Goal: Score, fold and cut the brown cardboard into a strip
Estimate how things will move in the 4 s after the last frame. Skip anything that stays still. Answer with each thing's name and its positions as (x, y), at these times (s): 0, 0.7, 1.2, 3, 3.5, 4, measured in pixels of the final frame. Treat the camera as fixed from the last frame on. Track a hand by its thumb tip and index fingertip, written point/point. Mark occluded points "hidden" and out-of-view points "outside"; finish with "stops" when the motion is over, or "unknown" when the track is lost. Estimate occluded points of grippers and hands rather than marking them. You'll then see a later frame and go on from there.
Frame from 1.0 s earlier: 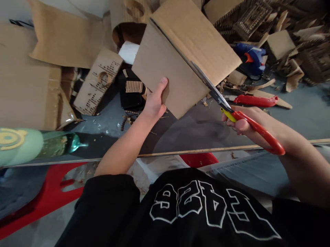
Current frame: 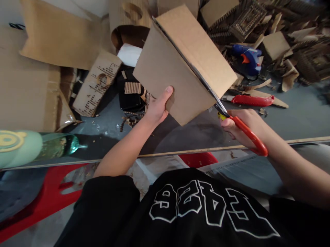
brown cardboard piece: (185, 65) (166, 68) (204, 99) (217, 100) (190, 97) (196, 114)
red and yellow scissors: (225, 113) (236, 109) (273, 83) (268, 80) (298, 68) (294, 90)
left hand: (170, 80)/(162, 73) (157, 75)/(153, 71) (182, 106)/(183, 96) (213, 100)/(207, 98) (193, 96)/(173, 97) (191, 118)/(179, 102)
right hand: (220, 121)/(232, 130) (248, 123)/(235, 127) (241, 99)/(235, 103) (235, 97)/(236, 103) (278, 78)/(292, 90) (291, 88)/(313, 83)

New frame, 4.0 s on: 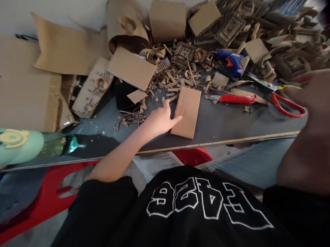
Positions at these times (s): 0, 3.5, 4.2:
red utility knife: (236, 99) (196, 108) (199, 108)
left hand: (182, 116)/(172, 103) (188, 127)/(188, 91) unknown
right hand: (270, 88)/(291, 82) (196, 109)/(197, 107) (202, 113)/(207, 105)

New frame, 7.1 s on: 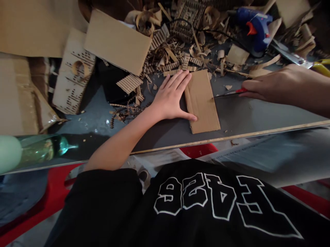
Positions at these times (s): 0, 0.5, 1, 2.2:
red utility knife: hidden (223, 91) (210, 98) (238, 93)

